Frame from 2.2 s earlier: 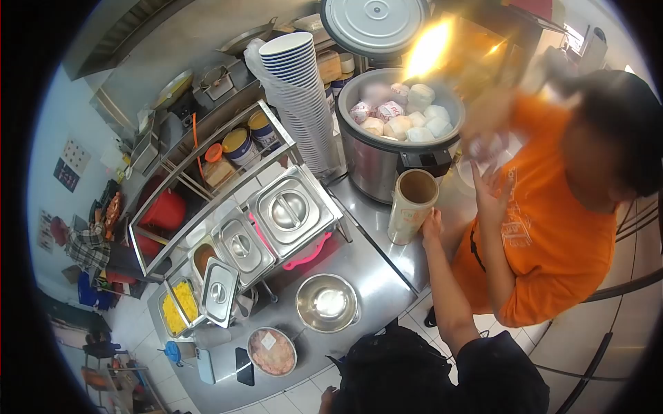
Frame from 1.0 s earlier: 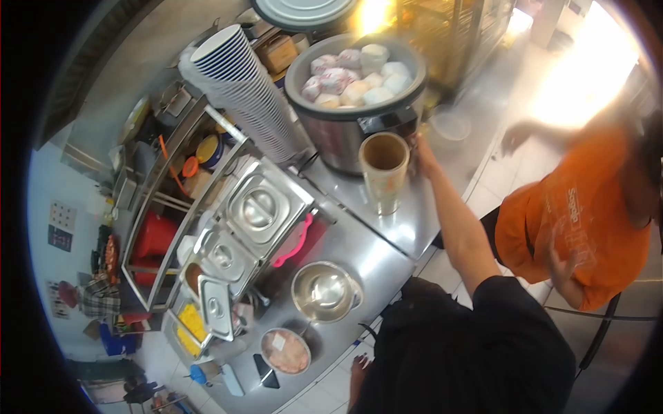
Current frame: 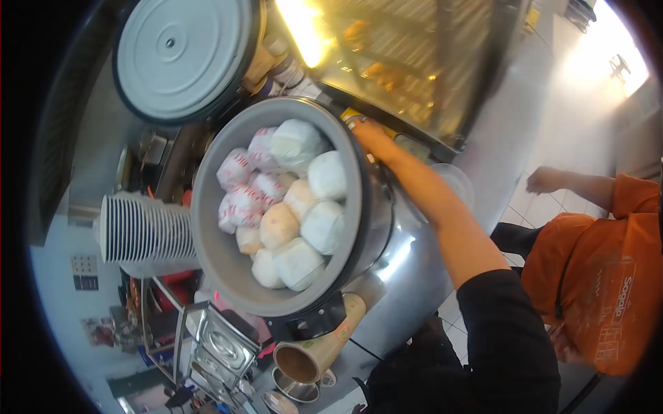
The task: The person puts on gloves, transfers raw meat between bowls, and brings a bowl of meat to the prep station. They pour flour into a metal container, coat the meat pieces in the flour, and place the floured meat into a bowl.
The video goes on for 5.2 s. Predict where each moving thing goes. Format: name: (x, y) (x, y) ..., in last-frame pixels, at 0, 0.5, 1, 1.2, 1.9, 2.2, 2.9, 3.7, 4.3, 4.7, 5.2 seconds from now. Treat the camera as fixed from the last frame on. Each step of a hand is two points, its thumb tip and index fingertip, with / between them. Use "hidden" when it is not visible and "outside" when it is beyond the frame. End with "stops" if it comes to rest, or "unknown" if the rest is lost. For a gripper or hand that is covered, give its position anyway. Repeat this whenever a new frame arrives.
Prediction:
clear disposable plastic glove: hidden hidden (407, 377) outside outside outside outside outside outside outside outside
left hand: (363, 388)/(366, 387) (372, 401)/(376, 400) outside outside outside outside outside outside outside outside outside/(275, 413)
right hand: (360, 134)/(355, 129) (352, 122)/(355, 116) (408, 385)/(406, 365) outside outside outside outside outside outside (289, 400)/(296, 394) (287, 394)/(289, 392)

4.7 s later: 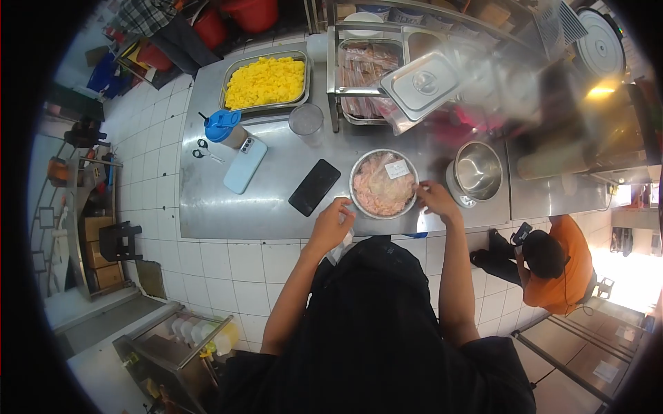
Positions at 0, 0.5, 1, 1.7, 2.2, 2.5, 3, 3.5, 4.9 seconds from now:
clear disposable plastic glove: (340, 246) (344, 242) (335, 244) (315, 251) (361, 270) (360, 272) (344, 276) (329, 298) (314, 256)
clear plastic wrap with white label: (387, 179) (387, 179) (354, 205) (363, 215) stops
left hand: (353, 215)/(349, 204) (356, 203)/(349, 193) (337, 215)/(338, 205) (320, 218)/(321, 209) (386, 233)/(381, 238) (382, 238)/(373, 239) (352, 238)/(350, 239) (313, 266)/(317, 265) (304, 246)/(301, 231)
right hand: (417, 186)/(422, 188) (426, 178)/(423, 179) (347, 242)/(348, 233) (397, 174)/(394, 168) (413, 209)/(413, 199) (410, 229)/(409, 214) (402, 207)/(397, 189) (400, 189)/(398, 180) (357, 215)/(357, 191)

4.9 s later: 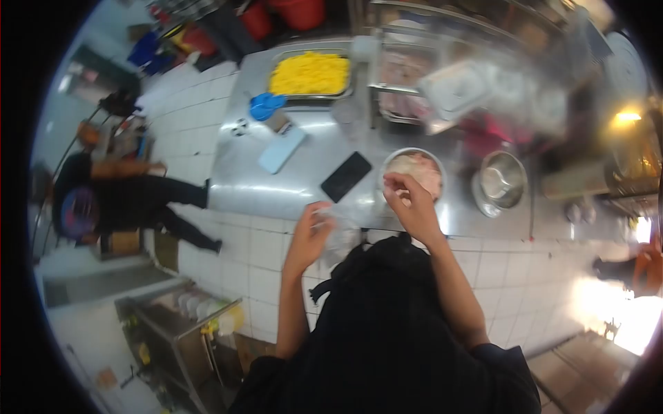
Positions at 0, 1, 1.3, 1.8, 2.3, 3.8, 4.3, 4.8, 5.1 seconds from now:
clear disposable plastic glove: (338, 234) (275, 223) (299, 217) (303, 215) (268, 216) (340, 203) (387, 202) (390, 199) (396, 197)
crumpled yellowish plastic piece: (410, 169) (390, 191) (390, 191) hidden hidden hidden hidden hidden hidden
left hand: (330, 222)/(329, 209) (272, 247)/(243, 245) (307, 231)/(304, 225) (286, 227)/(293, 231) (294, 220)/(288, 214) (394, 260)/(393, 248) (430, 264)/(429, 254) (435, 257)/(432, 250) (439, 256)/(435, 248)
right hand: (385, 198)/(388, 177) (307, 215)/(321, 213) (306, 232)/(325, 225) (318, 201)/(322, 188) (301, 223)/(294, 214) (345, 155)/(305, 161) (403, 158)/(364, 152) (406, 154)/(367, 149) (414, 153)/(375, 146)

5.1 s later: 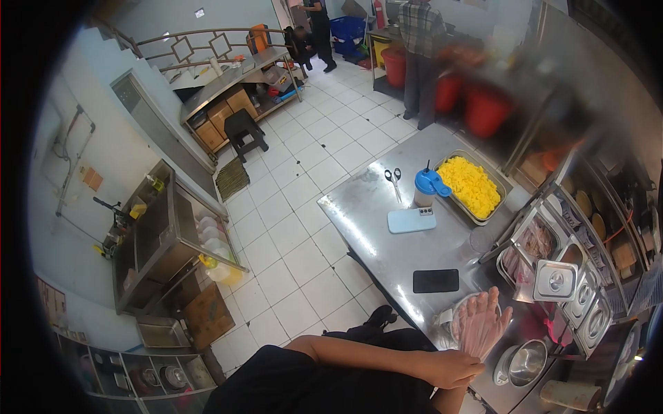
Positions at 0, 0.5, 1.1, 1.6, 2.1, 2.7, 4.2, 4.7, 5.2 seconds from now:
clear disposable plastic glove: (480, 327) (483, 329) (496, 332) hidden hidden hidden hidden hidden hidden
crumpled yellowish plastic piece: hidden hidden hidden (497, 323) (472, 303) (452, 311) (456, 315) (484, 319) (496, 332)
handful of raw chicken pieces: hidden hidden hidden hidden hidden (477, 317) outside (544, 369) (522, 360)
left hand: (470, 380)/(472, 374) (473, 381)/(474, 374) (474, 380)/(472, 374) (482, 326)/(490, 315) (454, 290)/(457, 287) (436, 305)/(438, 302) (439, 310)/(437, 309) (462, 310)/(462, 309) (477, 320)/(477, 319)
right hand: (511, 308)/(496, 289) (511, 309)/(498, 294) (524, 314)/(514, 295) (524, 361)/(520, 351) (484, 337)/(490, 318) (478, 325)/(478, 319) outside/(549, 405) (551, 365)/(556, 363) (532, 363)/(539, 358)

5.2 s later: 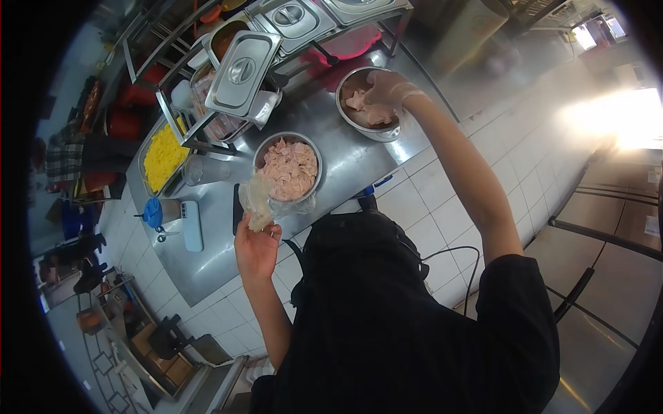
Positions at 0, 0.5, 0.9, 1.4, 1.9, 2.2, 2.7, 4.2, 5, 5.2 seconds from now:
crumpled yellowish plastic piece: (256, 200) (247, 209) (234, 229) (232, 235) (228, 238) (232, 235) (232, 240) (240, 232) (245, 228) (244, 226)
left hand: (246, 216)/(251, 209) (238, 225)/(245, 216) (228, 246)/(235, 236) (230, 252)/(230, 245) (226, 252)/(228, 245) (229, 251)/(231, 242) (229, 256)/(232, 247) (238, 248)/(241, 240) (240, 244)/(246, 235) (238, 241)/(245, 234)
right hand: (370, 98)/(373, 84) (293, 156)/(286, 148) (287, 175)/(271, 166) (272, 175)/(265, 173) (286, 169)/(271, 158) (285, 180)/(259, 175) (278, 178)/(272, 174) (279, 173)/(275, 157) (284, 177)/(274, 167) (288, 178)/(276, 166)

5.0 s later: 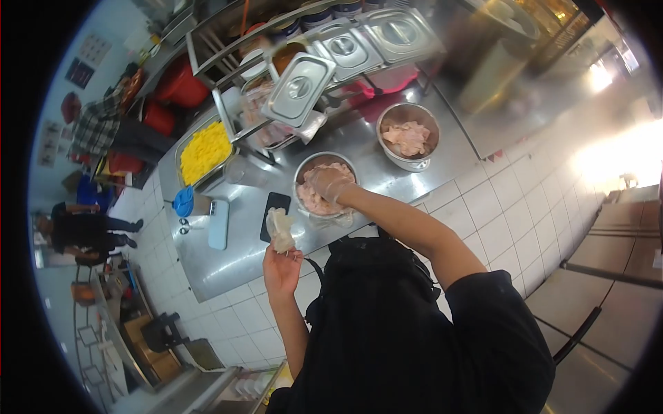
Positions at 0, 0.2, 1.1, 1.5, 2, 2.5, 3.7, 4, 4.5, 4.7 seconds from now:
crumpled yellowish plastic piece: (280, 229) (279, 227) (277, 226) (275, 229) (287, 215) (285, 212) (280, 225) (288, 214) (290, 217) (283, 221)
handful of raw chicken pieces: (320, 185) (321, 182) (333, 170) (408, 130) stops
left hand: (272, 242)/(279, 236) (271, 240)/(278, 234) (272, 240)/(274, 235) (269, 243)/(275, 237) (279, 226)/(285, 222) (277, 224)/(283, 219) (271, 238)/(278, 232) (277, 225)/(286, 219) (279, 230)/(288, 224) (274, 235)/(282, 228)
right hand: (320, 191)/(311, 181) (323, 192)/(314, 180) (321, 165)/(319, 166) (417, 127)/(412, 127) (410, 124)/(408, 117) (423, 114)/(426, 116) (325, 189)/(322, 178) (320, 181)/(319, 175) (328, 195)/(331, 181) (320, 188)/(325, 173)

